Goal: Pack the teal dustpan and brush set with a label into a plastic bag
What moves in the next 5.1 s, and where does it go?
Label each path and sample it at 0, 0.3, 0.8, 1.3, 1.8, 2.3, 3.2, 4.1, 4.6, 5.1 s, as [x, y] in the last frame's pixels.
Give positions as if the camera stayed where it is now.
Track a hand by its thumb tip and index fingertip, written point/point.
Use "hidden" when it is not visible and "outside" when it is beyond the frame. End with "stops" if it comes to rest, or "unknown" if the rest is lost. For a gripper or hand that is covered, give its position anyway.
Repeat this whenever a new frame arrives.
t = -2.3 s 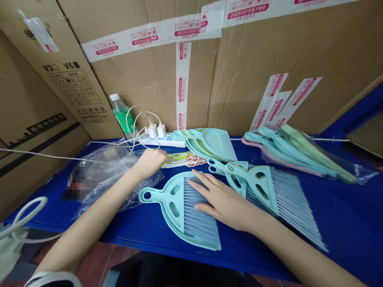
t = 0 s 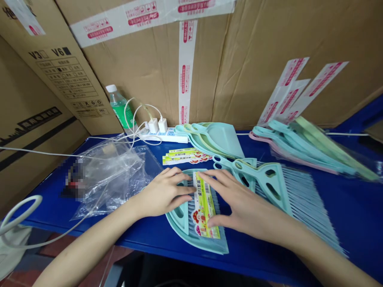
teal dustpan and brush set: [188, 210] [188, 210] [188, 210] [188, 210] [188, 210] [188, 210] [188, 210] [187, 207] [182, 194] [184, 194]
yellow-green paper label: [205, 205] [205, 206] [206, 208] [206, 208] [206, 208] [206, 208] [206, 208] [206, 207] [199, 192] [202, 193]
clear plastic bag: hidden hidden hidden hidden hidden [116, 177] [114, 191] [122, 188] stops
left hand: [192, 199]/[198, 193] [193, 200]/[200, 192] [195, 212]/[203, 197] [195, 211]/[203, 195] [142, 171]/[146, 159] [119, 175]/[127, 165] [117, 227]/[142, 215] [164, 202]/[175, 187] [151, 191]/[160, 165] [155, 194]/[166, 174]
right hand: [203, 222]/[193, 175] [201, 245]/[191, 179] [201, 244]/[192, 182] [201, 222]/[194, 178] [199, 199]/[194, 172] [194, 208]/[184, 181] [195, 205]/[188, 177] [197, 205]/[191, 177] [204, 179]/[217, 146] [200, 188]/[189, 168]

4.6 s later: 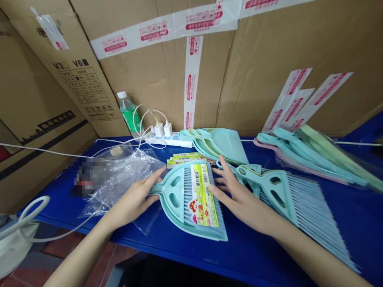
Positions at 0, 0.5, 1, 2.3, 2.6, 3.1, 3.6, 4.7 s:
teal dustpan and brush set: [186, 196] [188, 196] [188, 196] [186, 194] [186, 193] [185, 195] [177, 195] [170, 198]
yellow-green paper label: [203, 195] [206, 197] [205, 194] [204, 193] [204, 193] [204, 195] [194, 196] [185, 201]
clear plastic bag: [129, 187] [129, 187] [132, 188] [152, 197] [158, 197] [164, 198] [175, 200] [177, 208]
left hand: [156, 192]/[166, 167] [160, 196]/[171, 176] [142, 193]/[152, 174] [136, 175]/[137, 175] [144, 183]/[147, 184] [150, 184]/[149, 188] [144, 181]/[144, 186] [138, 173]/[141, 175]
right hand: [208, 183]/[221, 151] [204, 191]/[193, 171] [206, 189]/[196, 172] [202, 187]/[195, 171] [203, 187]/[196, 170] [201, 185]/[194, 172] [202, 187]/[196, 176] [201, 203]/[192, 189]

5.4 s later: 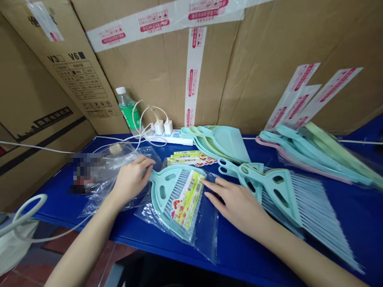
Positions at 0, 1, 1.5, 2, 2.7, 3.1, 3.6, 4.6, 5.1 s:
yellow-green paper label: [188, 199] [192, 204] [188, 209] [186, 211] [184, 205] [183, 204] stops
clear plastic bag: [180, 207] [182, 210] [182, 216] [183, 217] [180, 209] stops
left hand: [150, 166]/[153, 166] [145, 168]/[148, 167] [152, 167]/[156, 166] [159, 170]/[162, 168] [162, 169]/[164, 161] [162, 171]/[164, 163] [162, 172]/[164, 163] [162, 173]/[164, 164] [165, 169]/[172, 166]
right hand: [209, 190]/[199, 181] [210, 184]/[199, 170] [212, 186]/[200, 173] [212, 193]/[191, 180] [201, 207]/[204, 220] [189, 232]/[182, 229] [185, 237]/[173, 226] [190, 228]/[174, 226] [206, 187]/[194, 178]

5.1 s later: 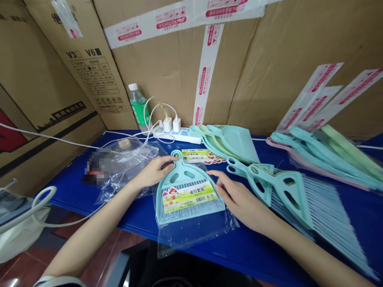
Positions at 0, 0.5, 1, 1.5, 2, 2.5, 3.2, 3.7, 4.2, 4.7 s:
teal dustpan and brush set: [186, 188] [197, 183] [203, 181] [201, 178] stops
yellow-green paper label: [189, 197] [197, 190] [202, 187] stops
clear plastic bag: [190, 203] [197, 197] [203, 193] [200, 189] stops
left hand: [174, 165]/[181, 162] [191, 156]/[198, 153] [191, 162]/[197, 157] [190, 196]/[190, 201] [188, 198]/[188, 201] [184, 197]/[186, 202] [169, 199]/[175, 206] [174, 199]/[175, 204] stops
right hand: [215, 184]/[203, 174] [228, 191]/[213, 170] [228, 190]/[217, 184] [216, 199]/[217, 209] [216, 200]/[214, 211] [230, 207]/[217, 211] [237, 214]/[220, 218] [237, 216]/[221, 223] [236, 216]/[222, 222] [236, 216]/[214, 216]

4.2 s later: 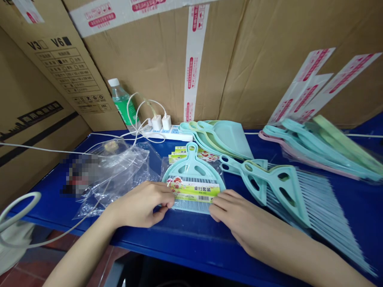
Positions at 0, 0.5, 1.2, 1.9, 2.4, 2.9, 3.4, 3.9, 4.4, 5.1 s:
clear plastic bag: [192, 194] [192, 194] [193, 195] [192, 189] [191, 186] stops
left hand: [164, 207]/[163, 216] [164, 206]/[163, 217] [149, 205]/[172, 214] [164, 209]/[166, 218] [177, 203]/[173, 208] [173, 202]/[167, 212] [176, 196]/[174, 202] [172, 193]/[175, 197] [165, 186]/[176, 191] [172, 194]/[183, 193]
right hand: [232, 220]/[217, 229] [231, 222]/[208, 222] [245, 226]/[211, 222] [236, 211]/[220, 223] [212, 212]/[211, 213] [217, 206]/[215, 223] [210, 200]/[210, 212] [223, 201]/[200, 203] [216, 202]/[191, 195] [213, 198]/[200, 197]

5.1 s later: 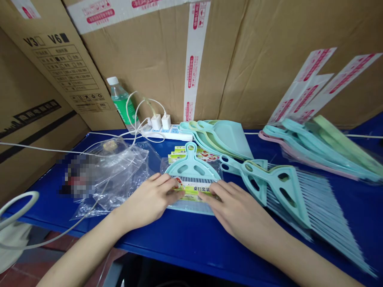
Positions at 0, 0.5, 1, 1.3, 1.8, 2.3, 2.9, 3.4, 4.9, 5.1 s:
left hand: [171, 194]/[183, 194] [167, 200]/[177, 198] [164, 194]/[166, 198] [172, 195]/[165, 197] [176, 197]/[190, 192] [172, 197]/[185, 194] [167, 191]/[175, 198] [161, 192]/[163, 200] [170, 194]/[177, 195] [170, 194]/[177, 195]
right hand: [213, 198]/[200, 198] [218, 195]/[211, 202] [217, 196]/[223, 207] [214, 195]/[222, 207] [208, 200]/[192, 195] [216, 201]/[201, 196] [221, 203]/[217, 207] [227, 200]/[226, 210] [218, 196]/[213, 202] [220, 197]/[217, 202]

